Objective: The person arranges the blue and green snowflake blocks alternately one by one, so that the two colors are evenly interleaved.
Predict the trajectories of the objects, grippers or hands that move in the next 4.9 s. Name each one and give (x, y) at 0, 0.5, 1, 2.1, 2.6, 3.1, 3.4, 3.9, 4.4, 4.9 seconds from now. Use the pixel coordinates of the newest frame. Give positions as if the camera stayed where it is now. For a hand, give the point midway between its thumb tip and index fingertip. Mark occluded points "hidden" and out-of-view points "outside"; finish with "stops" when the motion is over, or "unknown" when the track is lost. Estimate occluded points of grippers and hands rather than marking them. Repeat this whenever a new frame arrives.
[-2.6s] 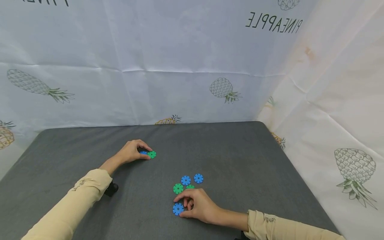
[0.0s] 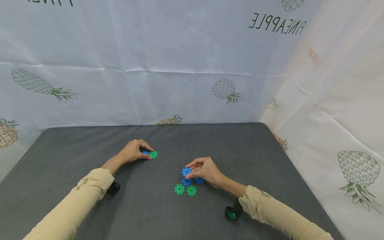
blue snowflake block: (187, 173) (180, 166) (175, 161) (164, 153) stops
right hand: (185, 175) (179, 168) (174, 164) (160, 154) stops

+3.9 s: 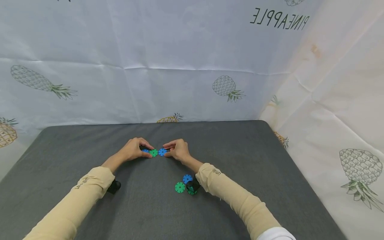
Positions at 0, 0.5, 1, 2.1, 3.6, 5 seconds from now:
green snowflake block: (192, 191) (192, 191) (192, 191) (192, 191) (192, 191) (197, 197)
left hand: (151, 154) (151, 154) (151, 154) (156, 153) (161, 154) (161, 154)
right hand: (162, 152) (162, 152) (163, 152) (175, 151) (194, 192) (195, 201)

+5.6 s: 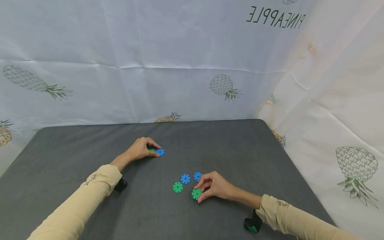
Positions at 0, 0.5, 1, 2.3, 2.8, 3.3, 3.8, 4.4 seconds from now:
green snowflake block: (197, 194) (195, 181) (191, 169) (173, 147) (172, 150) (171, 151) stops
right hand: (197, 198) (197, 186) (192, 173) (172, 150) (169, 152) stops

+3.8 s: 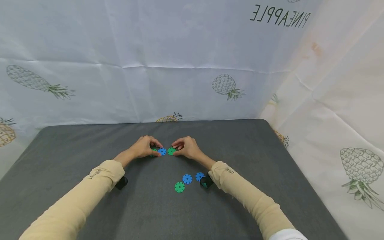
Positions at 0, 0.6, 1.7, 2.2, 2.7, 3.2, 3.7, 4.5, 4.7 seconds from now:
left hand: (161, 153) (160, 153) (161, 153) (164, 152) (168, 152) stops
right hand: (171, 151) (170, 151) (171, 151) (180, 152) (191, 173) (205, 180) stops

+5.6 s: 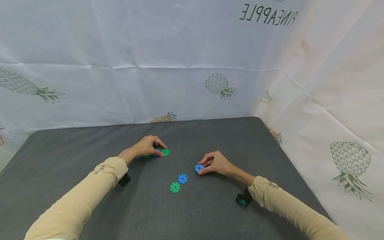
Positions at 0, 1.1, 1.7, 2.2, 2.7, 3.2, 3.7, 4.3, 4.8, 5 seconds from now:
blue snowflake block: (199, 169) (192, 159) (186, 155) (181, 152) (177, 151) stops
right hand: (200, 173) (192, 163) (186, 158) (180, 154) (175, 152) stops

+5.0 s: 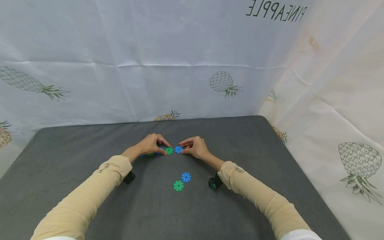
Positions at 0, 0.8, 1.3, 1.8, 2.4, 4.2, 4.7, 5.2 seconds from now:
green snowflake block: (178, 185) (178, 185) (178, 185) (178, 185) (178, 185) (179, 194) (182, 194) (189, 188)
left hand: (167, 152) (167, 152) (167, 151) (169, 151) (176, 152) unknown
right hand: (179, 149) (178, 149) (181, 147) (192, 153) (188, 188) (176, 197) (179, 198) (187, 191)

